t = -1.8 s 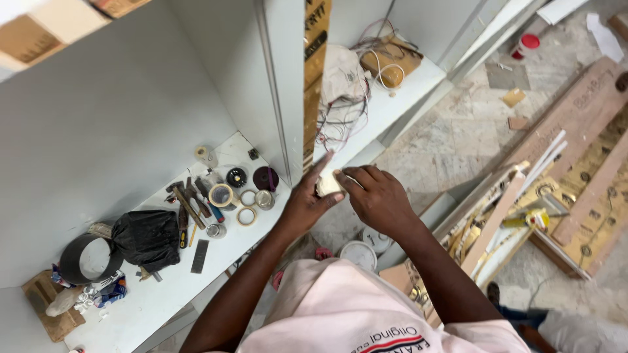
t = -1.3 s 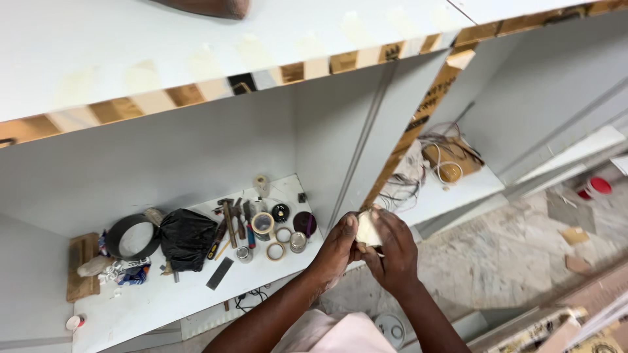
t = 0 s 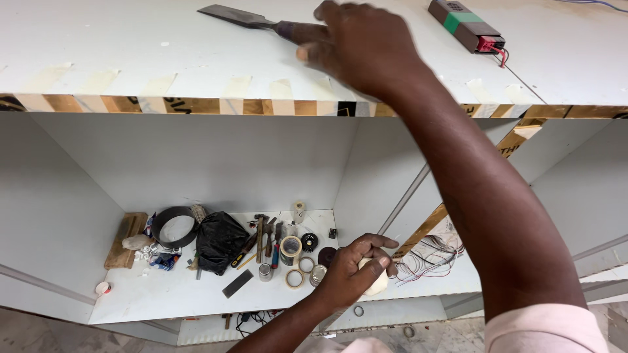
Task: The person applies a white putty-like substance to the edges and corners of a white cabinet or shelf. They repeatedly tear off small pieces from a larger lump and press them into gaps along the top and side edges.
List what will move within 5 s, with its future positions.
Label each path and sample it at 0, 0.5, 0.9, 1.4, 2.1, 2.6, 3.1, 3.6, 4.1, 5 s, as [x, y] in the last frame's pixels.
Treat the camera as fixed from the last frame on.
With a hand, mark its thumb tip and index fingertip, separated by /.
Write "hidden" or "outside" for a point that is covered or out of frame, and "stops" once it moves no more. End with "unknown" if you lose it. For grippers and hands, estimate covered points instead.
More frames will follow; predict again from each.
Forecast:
cream ball of masking tape: [374, 277] [375, 250] hidden hidden outside outside outside outside outside outside
wide chisel with dark handle: [275, 25] [450, 96] [456, 301] outside outside outside outside outside outside outside
left hand: [384, 261]/[393, 251] [396, 252]/[399, 229] [471, 311]/[465, 311] outside outside outside outside outside outside outside
right hand: [305, 55]/[327, 25] [476, 160]/[508, 130] [451, 346]/[483, 339] outside outside outside outside outside outside outside

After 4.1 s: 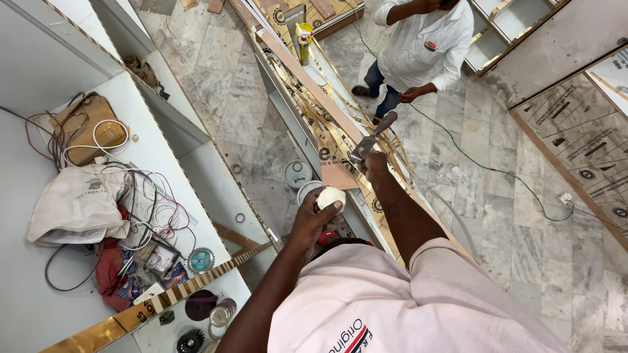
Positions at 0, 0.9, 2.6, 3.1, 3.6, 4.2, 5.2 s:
cream ball of masking tape: [331, 200] [308, 204] outside hidden hidden hidden hidden
wide chisel with dark handle: [373, 137] [385, 126] hidden hidden hidden hidden hidden
left hand: [338, 203]/[329, 191] [315, 210]/[305, 190] outside unknown
right hand: [358, 143]/[359, 148] [376, 134]/[375, 138] outside outside outside unknown

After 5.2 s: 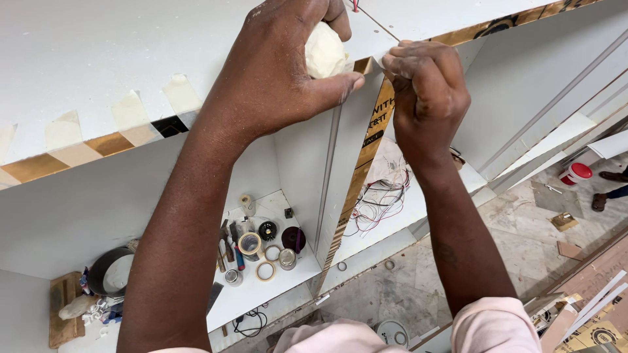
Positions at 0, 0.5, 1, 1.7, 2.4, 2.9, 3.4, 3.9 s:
cream ball of masking tape: [324, 51] [324, 35] [335, 55] [409, 222] [362, 235] [344, 245] [325, 273] [319, 259]
masking tape strip: [379, 63] [387, 64] [304, 169] [370, 247] [371, 233] hidden hidden hidden
left hand: [350, 83]/[334, 36] [365, 51]/[343, 16] [360, 91]/[345, 39] [397, 279]/[420, 200] [348, 234]/[373, 217] [332, 256]/[358, 245] [325, 270]/[331, 221] [299, 240]/[320, 232]
right hand: [388, 61]/[389, 62] [402, 66]/[399, 68] [313, 188]/[313, 179] [384, 241]/[412, 237] [392, 233]/[387, 229] [372, 245]/[372, 224] [356, 235]/[335, 232] [331, 257]/[341, 251]

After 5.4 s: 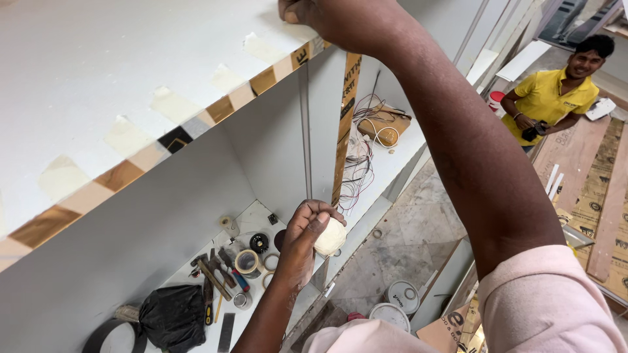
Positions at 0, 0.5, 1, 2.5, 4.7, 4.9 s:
cream ball of masking tape: [329, 235] [326, 231] [332, 237] [276, 192] [303, 224] [298, 223]
masking tape strip: [312, 39] [315, 24] [316, 25] [309, 183] hidden hidden
masking tape strip: [270, 56] [270, 56] [270, 56] [270, 56] [278, 40] [281, 36]
left hand: [324, 214]/[331, 211] [316, 209]/[325, 208] [325, 220]/[332, 216] [261, 199]/[265, 178] [298, 211]/[305, 197] [291, 211]/[300, 198]
right hand: [287, 8]/[288, 9] outside/[371, 1] [320, 31]/[323, 27] [304, 185]/[299, 187] [268, 16]/[283, 18] [291, 5]/[298, 12]

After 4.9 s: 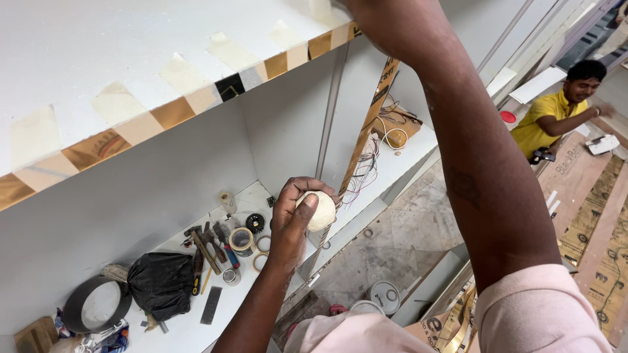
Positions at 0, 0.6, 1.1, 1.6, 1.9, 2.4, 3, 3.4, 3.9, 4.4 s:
cream ball of masking tape: [317, 211] [328, 208] [294, 184] [287, 178] [305, 181] [307, 183] [312, 193] [317, 194] [333, 203] [330, 209]
masking tape strip: [332, 22] [358, 25] [304, 113] [310, 189] [316, 181] [332, 180] hidden hidden hidden hidden
left hand: [313, 198]/[321, 187] [337, 211]/[332, 189] [292, 196]/[282, 161] [260, 187]/[278, 160] [295, 201]/[296, 162] [296, 188]/[298, 171] [301, 189]/[305, 172] [303, 189]/[308, 175] [304, 195]/[301, 180] [316, 207]/[317, 187]
right hand: outside/[349, 1] [360, 35]/[375, 21] [308, 135]/[308, 137] [334, 168]/[334, 162] [337, 168]/[336, 163] [338, 178]/[335, 173] [333, 193]/[331, 189] [341, 203]/[326, 183] [332, 225]/[343, 189] [328, 234]/[345, 193]

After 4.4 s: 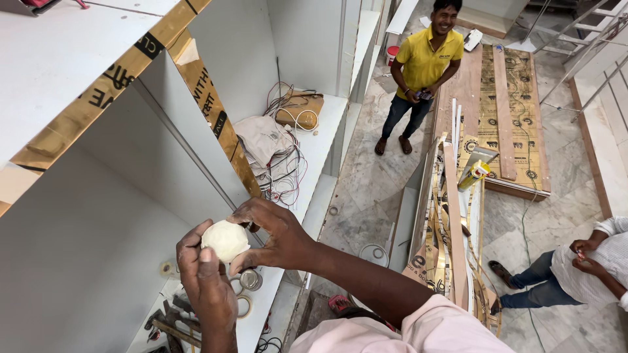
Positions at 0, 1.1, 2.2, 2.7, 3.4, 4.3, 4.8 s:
cream ball of masking tape: [225, 241] [211, 282] [226, 248] [215, 244] [173, 261] [130, 252] [158, 246]
masking tape strip: [15, 181] [15, 181] outside outside outside [176, 231] [169, 229]
left hand: [205, 250]/[205, 226] [156, 258]/[197, 256] [214, 245]/[222, 222] [204, 238]/[214, 218] [151, 261]/[162, 238] [126, 264]/[114, 242] [178, 266]/[150, 229]
right hand: [234, 267]/[231, 218] [213, 296]/[203, 266] outside outside/[1, 95] [42, 118]/[58, 116] [190, 205]/[186, 198] [198, 211]/[192, 199]

